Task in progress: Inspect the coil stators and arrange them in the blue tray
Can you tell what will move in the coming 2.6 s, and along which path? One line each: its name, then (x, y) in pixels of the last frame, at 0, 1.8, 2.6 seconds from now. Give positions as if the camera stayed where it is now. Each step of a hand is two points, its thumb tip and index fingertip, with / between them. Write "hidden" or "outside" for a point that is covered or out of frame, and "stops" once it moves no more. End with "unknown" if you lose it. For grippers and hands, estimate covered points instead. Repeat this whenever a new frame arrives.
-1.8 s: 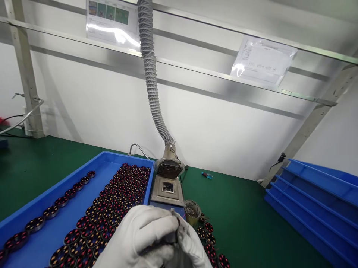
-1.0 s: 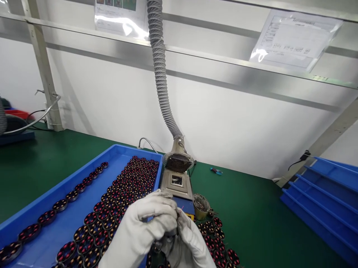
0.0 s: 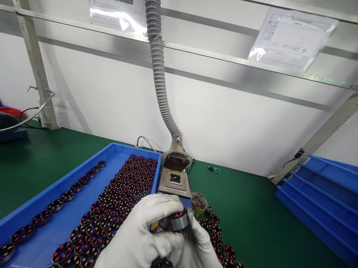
red-wound coil stator: (177, 220) (178, 220) (171, 226)
left hand: (172, 234)/(186, 208) (163, 196)/(164, 193) (171, 202)/(170, 194)
right hand: (187, 211)/(171, 208) (168, 217)/(184, 227) (167, 225)/(175, 228)

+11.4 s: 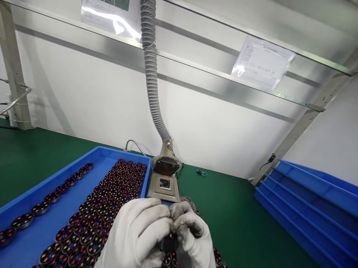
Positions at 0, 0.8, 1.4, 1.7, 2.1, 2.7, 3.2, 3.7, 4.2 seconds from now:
copper-wound coil stator: (169, 240) (164, 239) (167, 236) (165, 237) (165, 241) (166, 249) (158, 233) (160, 227) (157, 232)
left hand: (172, 249)/(171, 222) (165, 234)/(171, 233) (170, 247)/(172, 230) (178, 252)/(182, 238) (160, 248)/(169, 226) (174, 243)/(178, 236) (164, 245)/(166, 212) (156, 228)/(163, 224) (159, 234)/(171, 223)
right hand: (182, 225)/(177, 229) (176, 227)/(179, 238) (178, 227)/(179, 239) (183, 228)/(182, 239) (197, 219)/(193, 221) (180, 260)/(179, 251) (169, 239)/(153, 207) (158, 221)/(153, 210) (165, 230)/(158, 210)

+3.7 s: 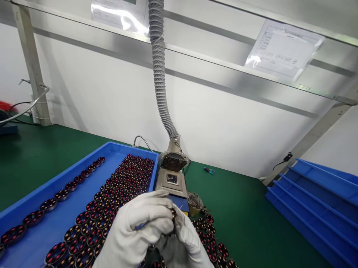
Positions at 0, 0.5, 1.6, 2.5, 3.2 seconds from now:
left hand: (166, 218)/(173, 215) (169, 224)/(181, 215) (173, 229)/(179, 213) (159, 224)/(166, 214) (157, 198)/(162, 196)
right hand: (167, 212)/(162, 202) (175, 221)/(167, 203) (179, 211)/(167, 203) (175, 205)/(174, 208) (166, 221)/(175, 225)

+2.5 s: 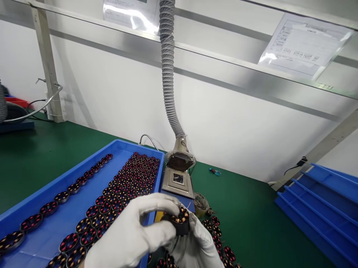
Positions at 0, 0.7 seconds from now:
left hand: (169, 224)/(177, 214) (169, 198)/(173, 196)
right hand: (184, 206)/(183, 208) (175, 221)/(185, 226)

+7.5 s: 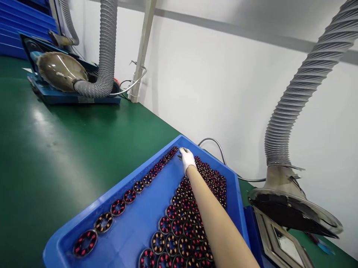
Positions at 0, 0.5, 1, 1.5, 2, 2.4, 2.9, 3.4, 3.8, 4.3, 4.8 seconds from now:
right hand: (172, 150)/(173, 148) (149, 206)/(143, 193) unknown

